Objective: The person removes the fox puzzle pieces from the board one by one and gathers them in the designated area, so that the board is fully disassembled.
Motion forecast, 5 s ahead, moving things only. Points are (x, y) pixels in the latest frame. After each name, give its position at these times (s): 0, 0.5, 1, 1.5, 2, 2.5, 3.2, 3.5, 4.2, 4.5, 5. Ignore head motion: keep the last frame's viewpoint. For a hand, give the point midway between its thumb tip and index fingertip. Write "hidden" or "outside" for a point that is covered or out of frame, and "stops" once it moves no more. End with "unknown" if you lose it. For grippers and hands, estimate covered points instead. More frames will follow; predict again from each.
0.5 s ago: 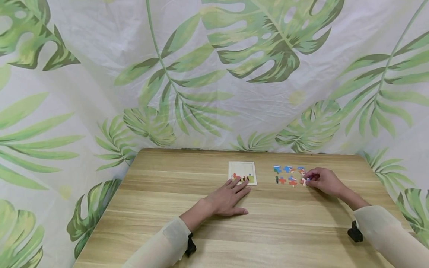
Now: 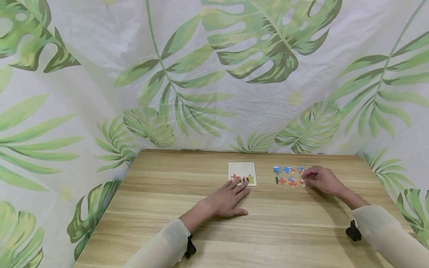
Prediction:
right hand: (294, 178) (282, 170) (262, 169) (246, 168) (234, 169) (229, 173) (229, 174) (229, 173) (227, 174) (228, 173) (231, 168)

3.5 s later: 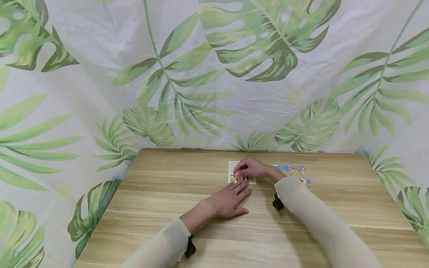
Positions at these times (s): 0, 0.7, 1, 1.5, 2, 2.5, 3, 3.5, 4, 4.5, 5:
yellow corner puzzle piece with orange tab: (235, 177) (235, 177) (235, 176) (239, 174) (247, 172) (261, 178) (272, 184) (279, 188) (282, 191) stops
right hand: (228, 172) (227, 173) (228, 171) (231, 166) (239, 166) (252, 172) (263, 179) (270, 183) (273, 185) stops

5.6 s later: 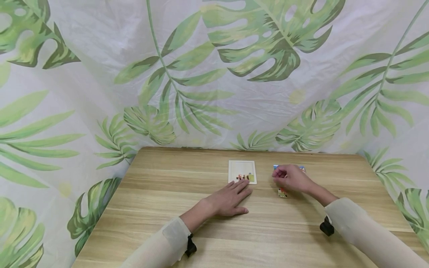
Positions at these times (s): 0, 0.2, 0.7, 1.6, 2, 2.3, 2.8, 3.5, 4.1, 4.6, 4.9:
yellow puzzle piece with dark fox legs: (243, 178) (243, 178) (243, 178) (243, 178) (243, 178) (243, 178) (243, 178) (243, 178) (245, 174) (250, 174) (254, 178)
right hand: (265, 178) (260, 176) (247, 169) (235, 171) (234, 173) (233, 174) (233, 174) (233, 174) (236, 170) (241, 170) (246, 172)

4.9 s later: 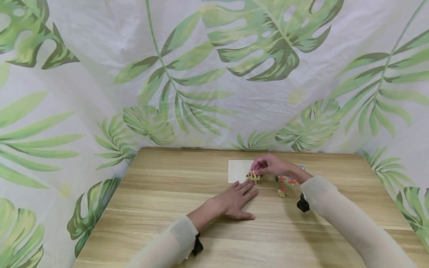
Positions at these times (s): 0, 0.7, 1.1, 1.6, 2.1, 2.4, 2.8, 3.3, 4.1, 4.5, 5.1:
yellow puzzle piece with dark fox legs: (253, 177) (266, 183) (274, 186) (283, 190) (291, 193) (293, 193) stops
right hand: (245, 172) (256, 177) (263, 181) (272, 184) (281, 186) (284, 188) (285, 189) (285, 189) (285, 189) (276, 183) (258, 173)

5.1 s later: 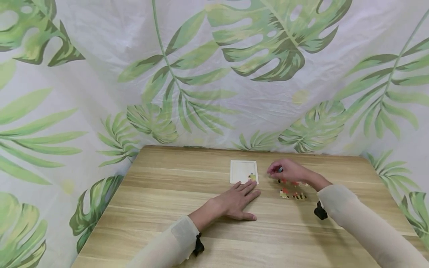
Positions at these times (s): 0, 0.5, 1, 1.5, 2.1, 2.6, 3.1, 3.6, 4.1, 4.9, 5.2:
yellow-green corner puzzle piece: (253, 177) (253, 177) (253, 177) (253, 178) (253, 177) (253, 178) (253, 178) (253, 177) (260, 177) (283, 186) (291, 189)
right hand: (261, 174) (253, 171) (247, 172) (245, 174) (245, 174) (245, 175) (245, 174) (246, 171) (252, 171) (273, 180) (282, 182)

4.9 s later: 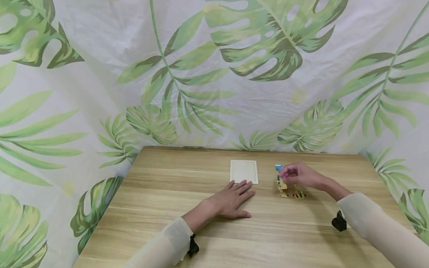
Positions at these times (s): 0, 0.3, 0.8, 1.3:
yellow-green corner puzzle piece: (282, 185) (290, 188) (303, 191) hidden
right hand: (273, 179) (281, 181) (293, 185) unknown

